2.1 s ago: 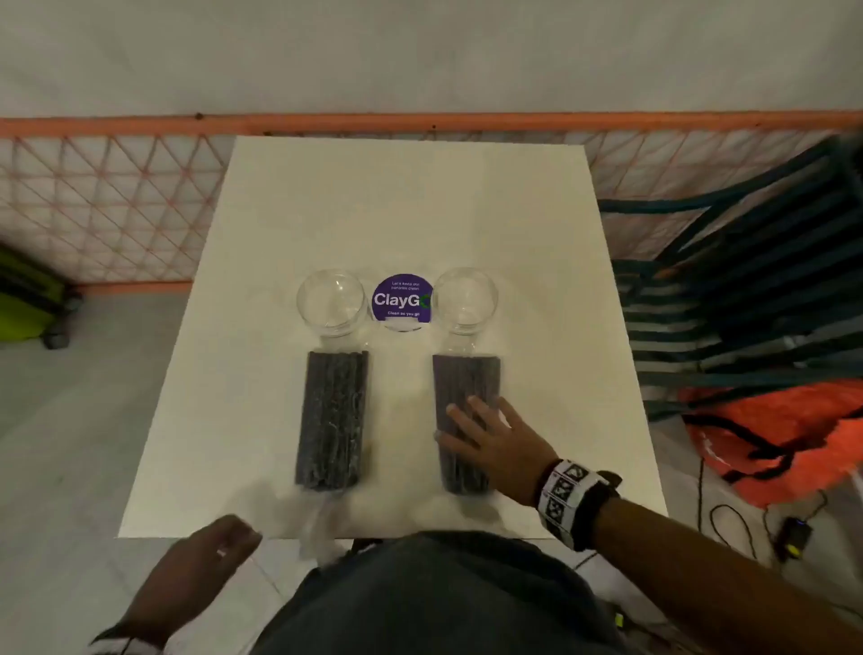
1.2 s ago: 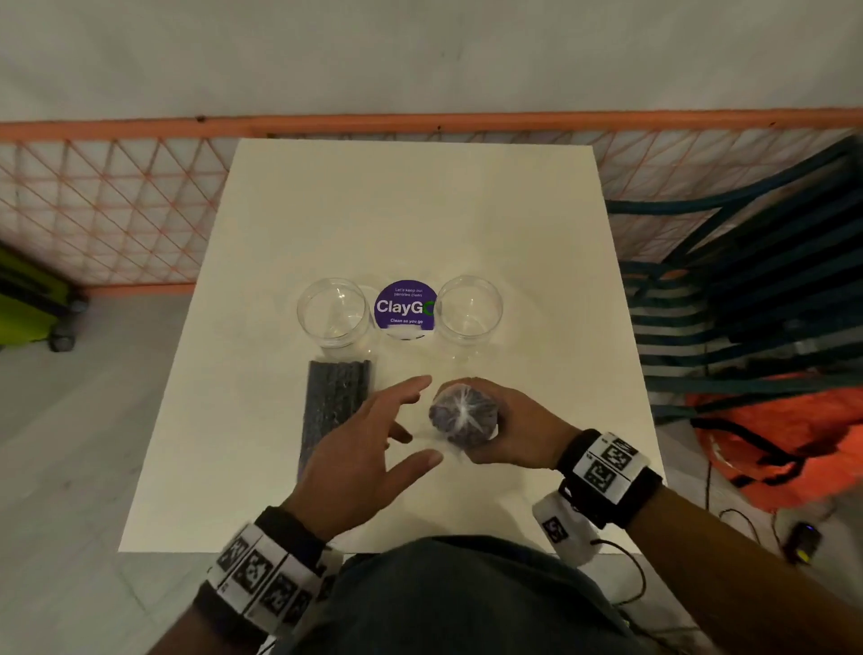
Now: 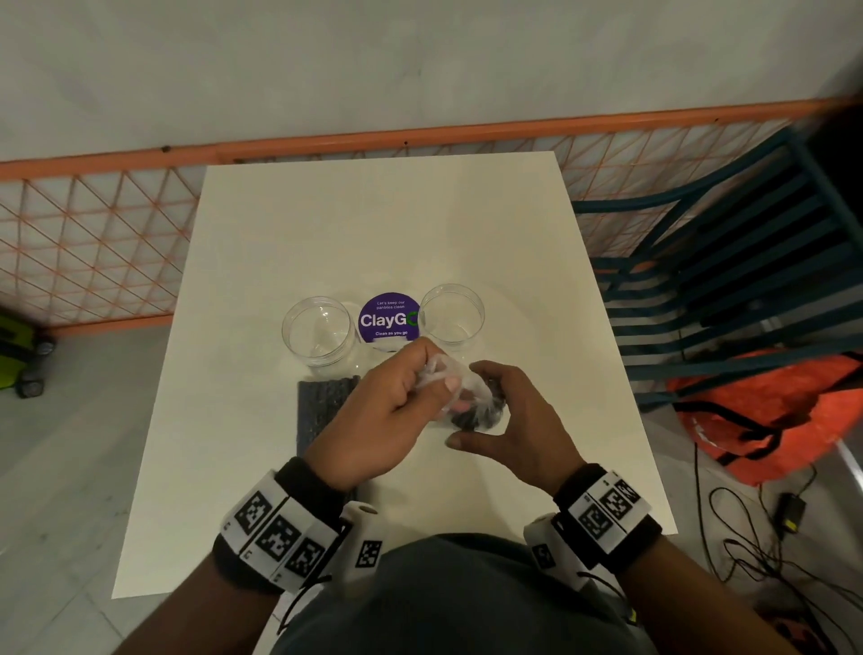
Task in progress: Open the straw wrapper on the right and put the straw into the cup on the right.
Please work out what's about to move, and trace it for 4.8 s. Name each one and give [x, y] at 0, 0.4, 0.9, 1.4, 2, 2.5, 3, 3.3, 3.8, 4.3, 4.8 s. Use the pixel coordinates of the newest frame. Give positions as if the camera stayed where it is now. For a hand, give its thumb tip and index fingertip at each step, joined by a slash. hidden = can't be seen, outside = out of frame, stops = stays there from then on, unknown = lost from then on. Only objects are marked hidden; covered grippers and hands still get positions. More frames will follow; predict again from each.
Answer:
bundle of thin black straws: [477, 406] [476, 409] [460, 421] [469, 415] [477, 433] [473, 426] [456, 424] [455, 416] [456, 406] [456, 401] [427, 402]
clear plastic straw wrapper: [461, 392] [458, 387] [450, 394] [462, 381] [484, 411] [468, 403] [457, 412] [456, 429] [457, 425] [455, 424] [430, 412]
left hand: [453, 377]/[451, 382] [444, 362]/[434, 371] [440, 356]/[432, 361] [464, 375]/[454, 328] [464, 433]/[456, 398] [477, 451]/[459, 412] [478, 462]/[450, 385] [463, 439]/[456, 409] [474, 434]/[461, 399] [476, 429]/[468, 405] [448, 384]/[446, 382]
right hand: [450, 445]/[471, 372] [483, 427]/[502, 360] [506, 408]/[512, 362] [445, 435]/[462, 390] [470, 451]/[472, 406] [464, 456]/[470, 407] [460, 439]/[463, 410] [461, 446]/[462, 394] [469, 439]/[466, 414] [466, 442]/[469, 374] [483, 412]/[474, 369]

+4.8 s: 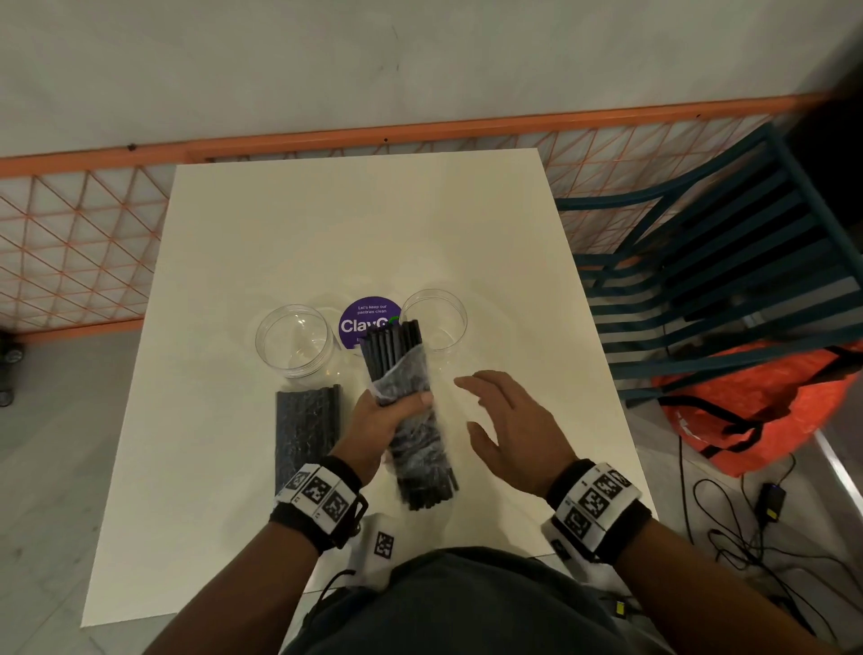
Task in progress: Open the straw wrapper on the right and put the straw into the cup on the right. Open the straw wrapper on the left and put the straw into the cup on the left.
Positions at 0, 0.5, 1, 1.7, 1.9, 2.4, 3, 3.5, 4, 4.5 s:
bundle of thin black straws: [409, 413] [421, 414] [454, 280] [442, 297] [444, 295] [430, 293] stops
bundle of thick black straws: [306, 435] [306, 435] [306, 435] [306, 435] [306, 435] [306, 435] [306, 435] [306, 435] [306, 435] [241, 515]
clear plastic straw wrapper: [411, 425] [419, 503] [472, 235] [463, 240] [492, 245] [593, 183] [579, 320] [398, 446] stops
clear plastic straw wrapper: [306, 435] [306, 435] [306, 435] [306, 435] [306, 435] [306, 435] [306, 435] [306, 435] [196, 547] [178, 569]
left hand: [429, 395]/[428, 392] [428, 323]/[385, 303] [403, 345]/[427, 372] [323, 526]/[323, 533] [306, 525]/[309, 533] [324, 513]/[327, 519] [330, 512]/[331, 519] [301, 530]/[266, 532] [296, 577]/[289, 580] [293, 517]/[296, 505]
right hand: [466, 424]/[456, 380] [403, 408]/[373, 389] [428, 312]/[433, 310] [408, 304]/[431, 288] [422, 294]/[442, 274] [528, 186]/[519, 185] [502, 371]/[513, 393] [474, 422]/[498, 403] [371, 512]/[364, 480] [304, 532]/[319, 436]

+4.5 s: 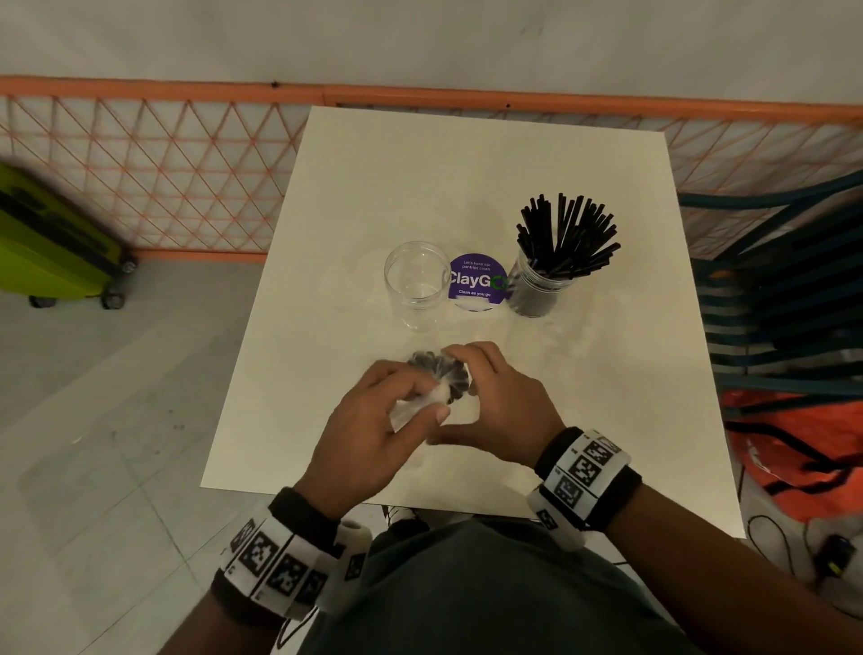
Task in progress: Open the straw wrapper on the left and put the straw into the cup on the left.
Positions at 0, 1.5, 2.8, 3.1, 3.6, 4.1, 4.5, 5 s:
bundle of thick black straws: [438, 378] [431, 364] [435, 362] [438, 357] [420, 372] [428, 378] [427, 375] [438, 370]
clear plastic straw wrapper: [429, 389] [432, 348] [434, 332] [436, 328] [430, 366] [425, 385] [423, 388] [434, 391]
left hand: [439, 410]/[435, 405] [440, 380]/[411, 322] [436, 320]/[417, 324] [437, 311]/[427, 287] [444, 398]/[421, 344] [452, 412]/[412, 347] [458, 410]/[426, 345] [457, 410]/[421, 346]
right hand: [428, 435]/[444, 358] [419, 392]/[432, 346] [489, 351]/[490, 316] [421, 384]/[430, 333] [416, 408]/[422, 357] [433, 401]/[431, 371] [442, 405]/[439, 370] [444, 403]/[447, 370]

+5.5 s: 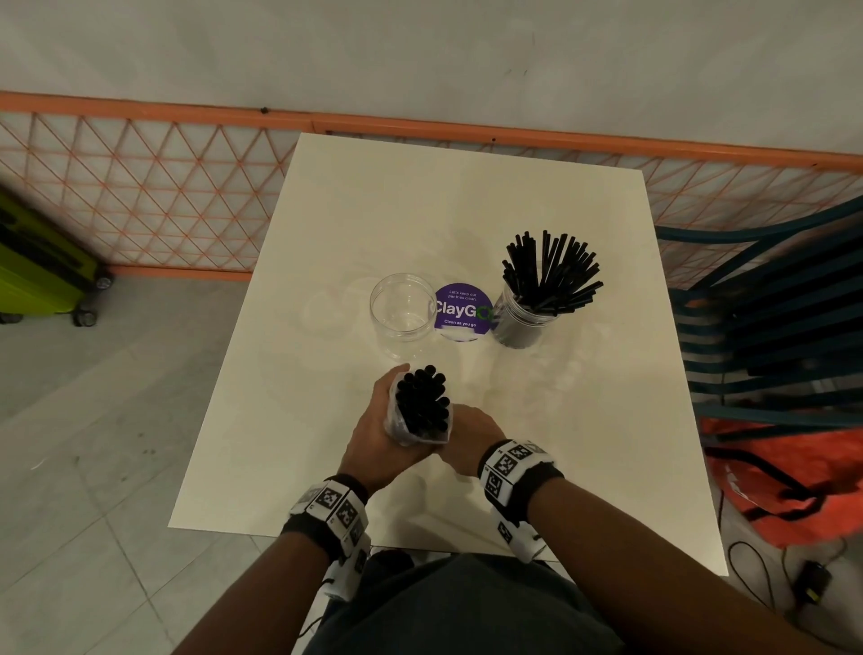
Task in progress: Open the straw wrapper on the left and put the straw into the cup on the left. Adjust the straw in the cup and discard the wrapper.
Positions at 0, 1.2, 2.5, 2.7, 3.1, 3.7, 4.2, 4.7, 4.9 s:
bundle of thick black straws: [422, 402] [383, 392] [413, 277] [415, 281] stops
clear plastic straw wrapper: [411, 427] [355, 414] [436, 199] [456, 197] [475, 162] [554, 264] [474, 429] stops
left hand: [422, 433]/[402, 391] [357, 367]/[365, 348] [336, 274]/[347, 284] [348, 337]/[355, 343] [368, 390]/[372, 395] [423, 418]/[390, 326] [423, 446]/[418, 450] [486, 443]/[480, 416] [475, 401]/[442, 378]
right hand: [435, 437]/[437, 434] [387, 385]/[369, 336] [386, 271]/[425, 241] [395, 267]/[425, 240] [448, 180]/[470, 161] [467, 361]/[478, 349] [467, 467]/[506, 463] [447, 286]/[461, 264] [419, 284]/[426, 223]

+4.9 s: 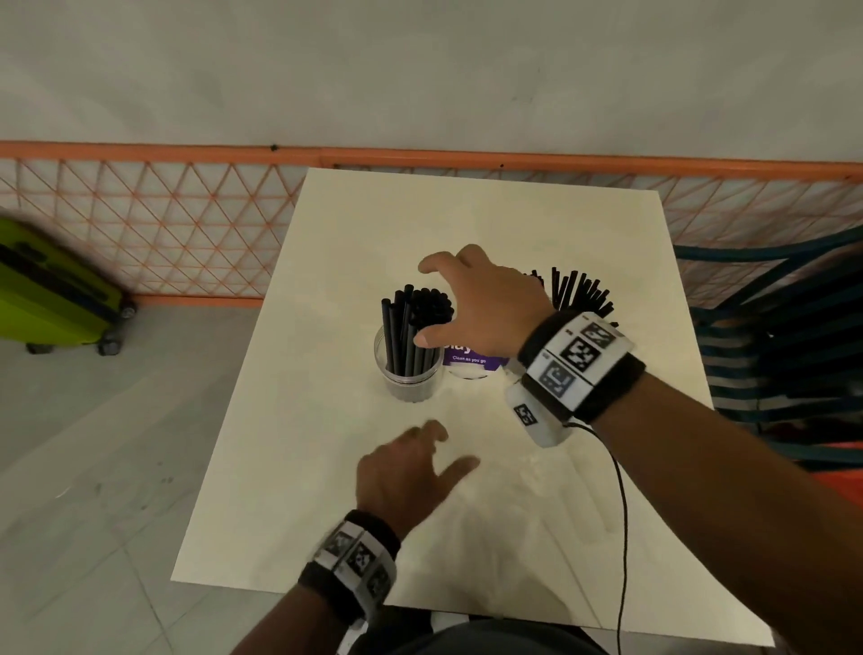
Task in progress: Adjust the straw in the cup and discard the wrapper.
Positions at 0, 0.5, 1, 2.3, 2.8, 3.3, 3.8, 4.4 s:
bundle of thin black straws: [573, 297] [573, 297] [573, 297] [573, 297] [573, 297] [573, 297] [567, 311] [583, 321]
bundle of thick black straws: [411, 331] [418, 313] [417, 322] [411, 323] [409, 320] [426, 328] stops
left hand: [482, 457]/[448, 428] [452, 354]/[423, 303] [440, 340]/[419, 297] [434, 347]/[412, 301] [440, 346]/[412, 292] [581, 435]/[537, 349] [591, 359]/[543, 284] [581, 346]/[575, 310]
right hand: [418, 337]/[426, 271] [387, 323]/[420, 268] [388, 335]/[420, 282] [385, 343]/[413, 288] [388, 336]/[416, 279] [635, 272]/[643, 247] [586, 300]/[594, 276] [559, 334]/[591, 306]

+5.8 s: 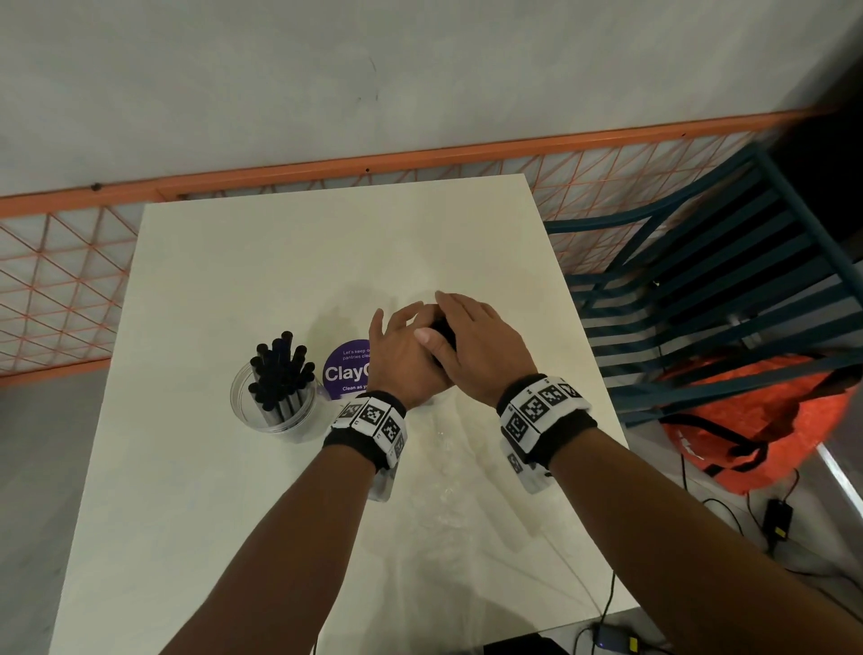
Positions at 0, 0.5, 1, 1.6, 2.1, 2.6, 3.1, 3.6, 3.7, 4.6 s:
bundle of thin black straws: [442, 331] [443, 345] [444, 352] [449, 342] [442, 349] stops
clear plastic straw wrapper: [492, 486] [492, 486] [492, 486] [492, 486] [492, 486] [461, 513] [485, 578] [567, 623] outside hidden
clear plastic straw wrapper: [438, 527] [438, 527] [438, 527] [438, 527] [438, 527] [450, 513] [477, 583] [543, 602] [580, 639] hidden
left hand: [459, 357]/[453, 320] [486, 374]/[450, 306] [472, 410]/[414, 307] [466, 379]/[435, 320] [435, 437]/[393, 394] [473, 504]/[458, 471] [505, 619]/[511, 567] outside/[544, 598] outside unknown
right hand: [423, 329]/[439, 295] [441, 301]/[460, 277] [552, 375]/[565, 366] [543, 420]/[555, 410] [503, 444]/[544, 399] [455, 580]/[466, 488] [486, 562]/[511, 497] [571, 643]/[591, 593] [636, 653]/[638, 613] unknown

